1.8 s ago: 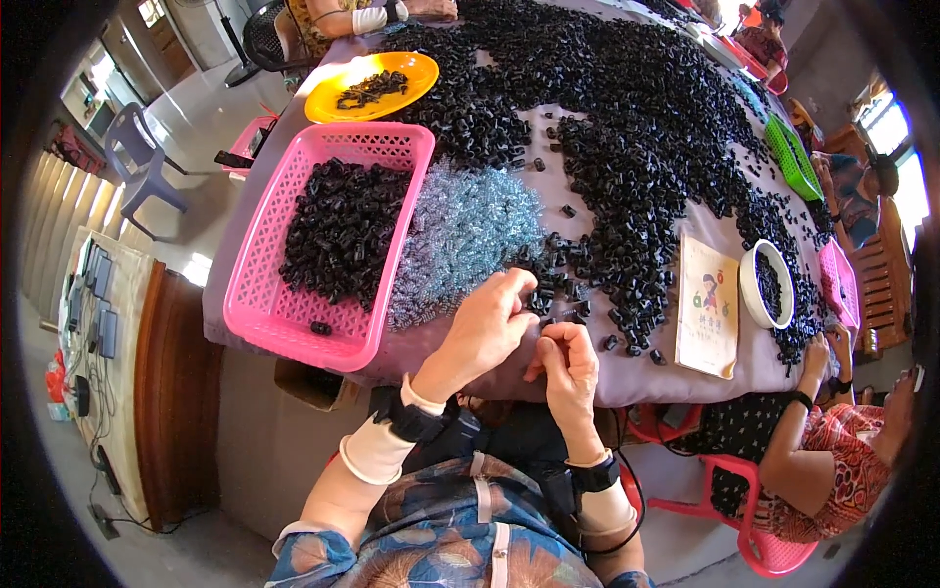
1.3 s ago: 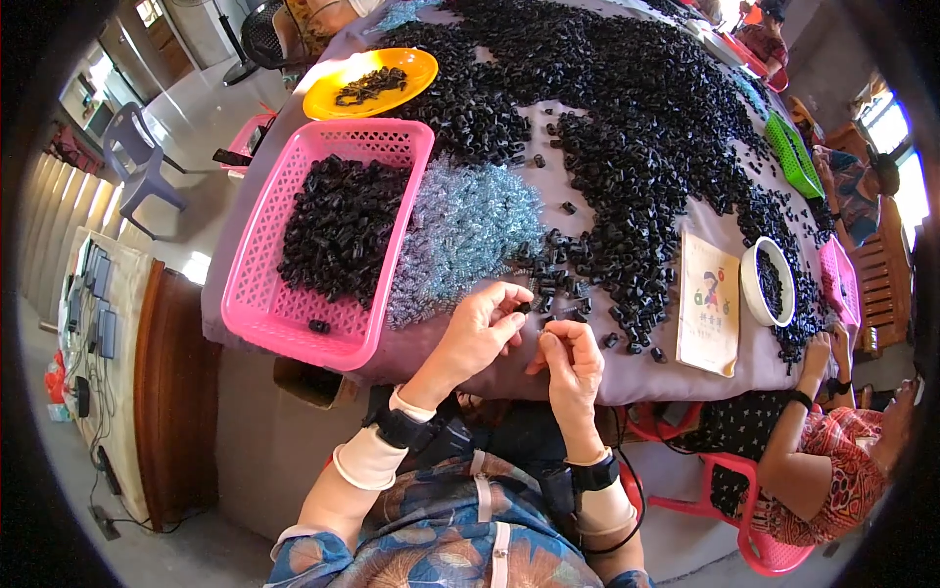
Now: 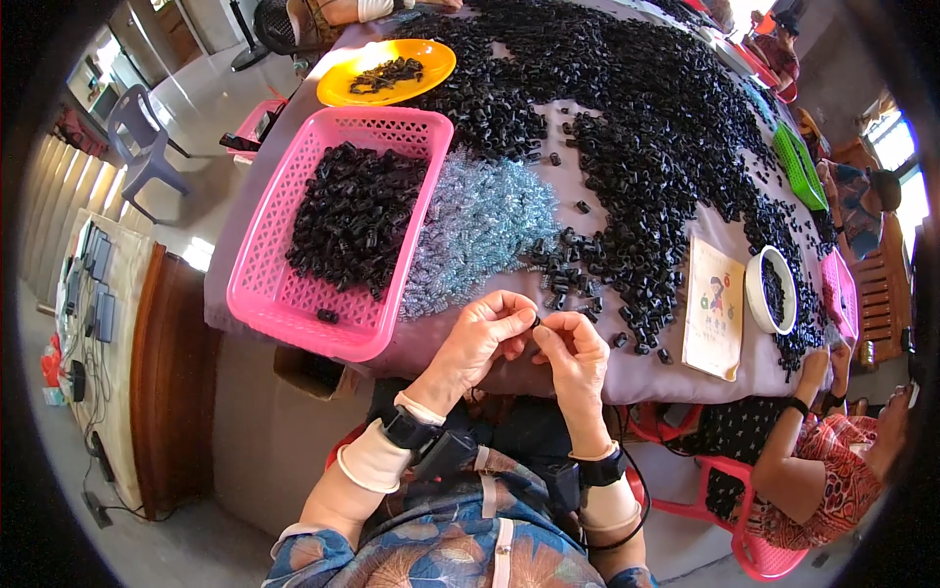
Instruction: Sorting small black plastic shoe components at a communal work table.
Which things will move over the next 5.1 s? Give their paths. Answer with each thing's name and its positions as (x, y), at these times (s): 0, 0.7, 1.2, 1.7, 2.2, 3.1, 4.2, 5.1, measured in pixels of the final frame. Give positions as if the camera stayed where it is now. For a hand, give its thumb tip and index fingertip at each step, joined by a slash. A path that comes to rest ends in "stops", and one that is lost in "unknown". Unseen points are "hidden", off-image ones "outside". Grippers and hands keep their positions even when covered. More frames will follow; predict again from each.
right hand: (535, 329)/(542, 327) (563, 319)/(564, 315) (545, 328)/(535, 313) (596, 309)/(597, 288) (582, 315)/(587, 302) (563, 275)/(568, 271) (538, 326)/(543, 324) (517, 333)/(528, 314)

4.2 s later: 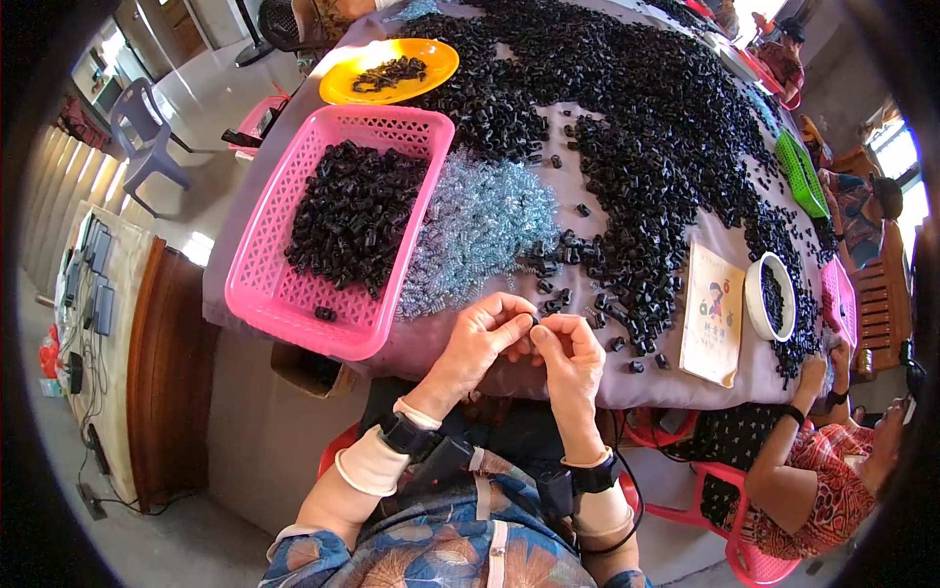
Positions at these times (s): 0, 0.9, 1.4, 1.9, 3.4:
small black plastic piece: (533, 320) (525, 325) (519, 321) (513, 316) hidden
right hand: (535, 329)/(540, 327) (514, 336)/(526, 317) (514, 338)/(514, 325) (535, 339)/(542, 320) (558, 333)/(560, 326)

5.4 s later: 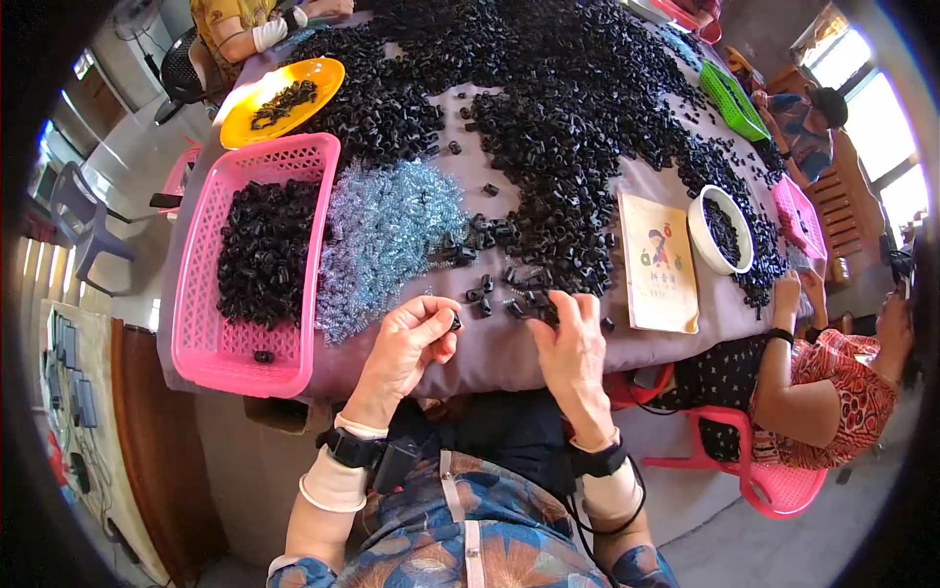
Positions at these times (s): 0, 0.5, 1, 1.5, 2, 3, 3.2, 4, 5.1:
right hand: (536, 323)/(555, 297) (547, 304)/(557, 280) (533, 285)/(533, 264) (527, 311)/(513, 286) (529, 274)/(513, 246) (511, 249)/(508, 239) (508, 294)/(492, 279) (466, 328)/(467, 323) (450, 330)/(454, 309)

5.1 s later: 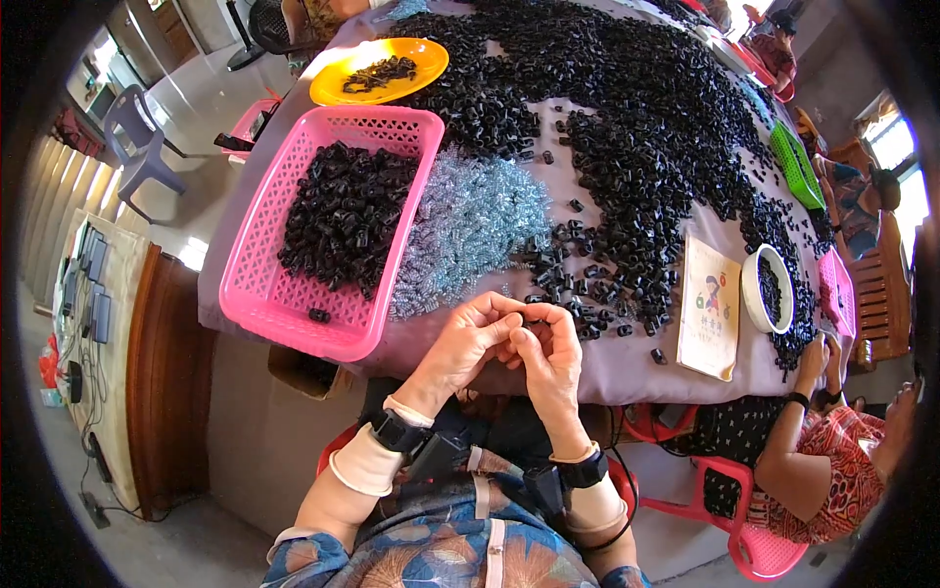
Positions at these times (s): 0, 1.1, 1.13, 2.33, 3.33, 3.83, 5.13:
small black plastic piece: hidden hidden hidden (535, 301) (472, 295) (474, 296) hidden
clear blue plastic insert: hidden hidden hidden hidden (508, 293) (504, 304) (511, 319)
left hand: (514, 319)/(521, 310) (517, 327)/(522, 303) (516, 326)/(521, 302) (528, 307)/(532, 291) (479, 300)/(476, 287) (485, 304)/(486, 286) (500, 294)/(508, 283)
right hand: (516, 329)/(523, 310) (515, 331)/(513, 315) (514, 332)/(513, 313) (550, 339)/(547, 331) (528, 325)/(528, 316) (515, 307)/(516, 297) (515, 326)/(520, 321)

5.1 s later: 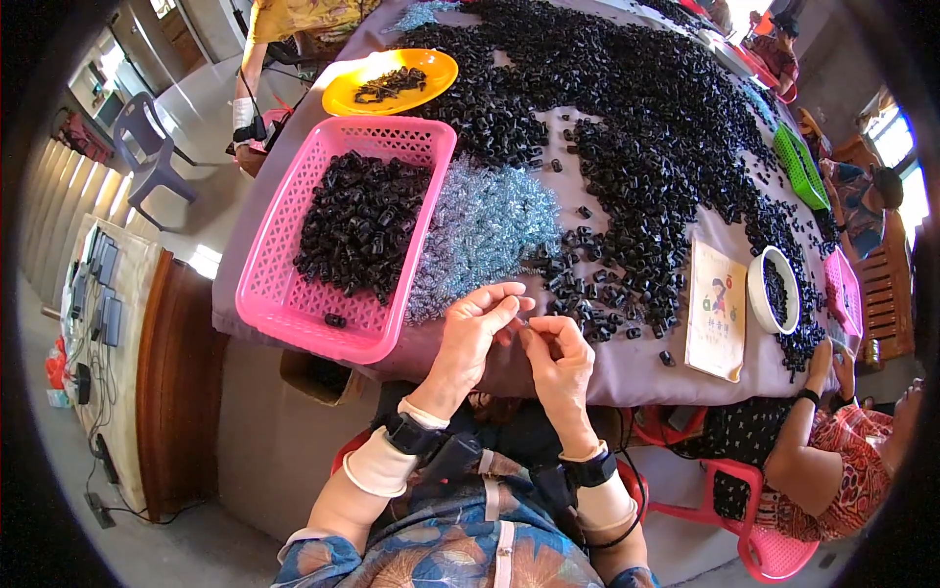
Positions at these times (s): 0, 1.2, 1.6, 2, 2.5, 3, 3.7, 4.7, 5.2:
left hand: (512, 299)/(520, 289) (522, 312)/(526, 305) (527, 314)/(532, 311) (520, 310)/(526, 309) (523, 312)/(528, 306) (523, 316)/(527, 304) (522, 315)/(526, 305) (517, 321)/(513, 305) (514, 324)/(513, 305)
right hand: (527, 331)/(532, 325) (539, 330)/(540, 323) (540, 331)/(551, 321) (619, 283)/(618, 280) (619, 271)/(617, 264) (540, 329)/(540, 325) (533, 326)/(537, 325) (515, 338)/(512, 316) (509, 340)/(510, 321)

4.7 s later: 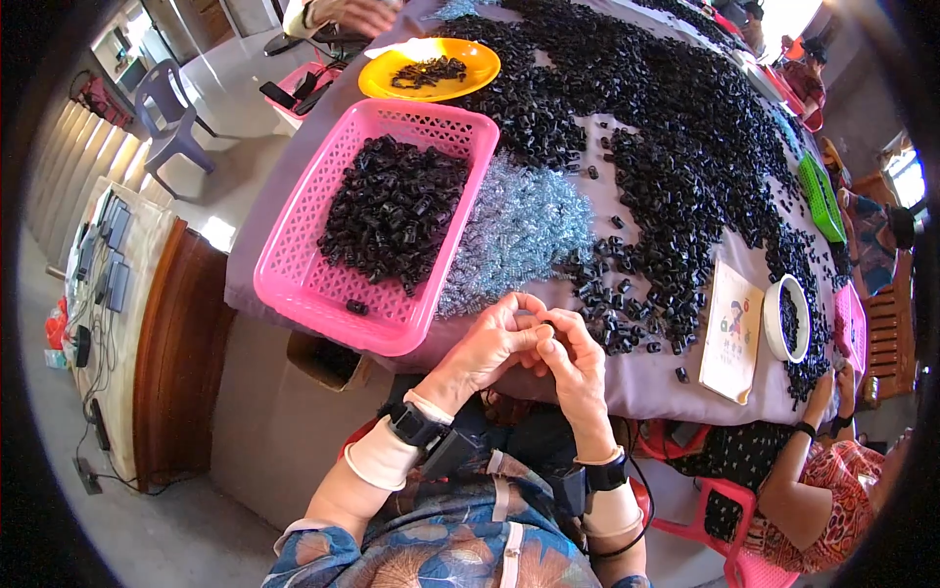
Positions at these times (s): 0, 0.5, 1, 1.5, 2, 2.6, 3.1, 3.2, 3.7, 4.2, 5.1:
bunch of clear blue plastic inserts: hidden hidden hidden hidden hidden (535, 293) (538, 302) (535, 299) (550, 317) (565, 335) (566, 341)
left hand: (543, 324)/(540, 308) (540, 327)/(540, 308) (546, 331)/(543, 308) (453, 216)/(429, 189) (525, 300)/(519, 295) (514, 301)/(520, 295) (531, 303)/(530, 298) (526, 298)/(526, 294) (556, 339)/(563, 334) (560, 324)/(562, 319) (556, 333)/(559, 323)
right hand: (540, 341)/(539, 319) (534, 342)/(535, 323) (537, 341)/(541, 320) (570, 346)/(570, 342) (558, 349)/(559, 342) (559, 351)/(559, 343) (560, 353)/(560, 345) (559, 352)/(560, 345) (567, 345)/(570, 335) (572, 344)/(569, 334) (567, 354)/(575, 348)

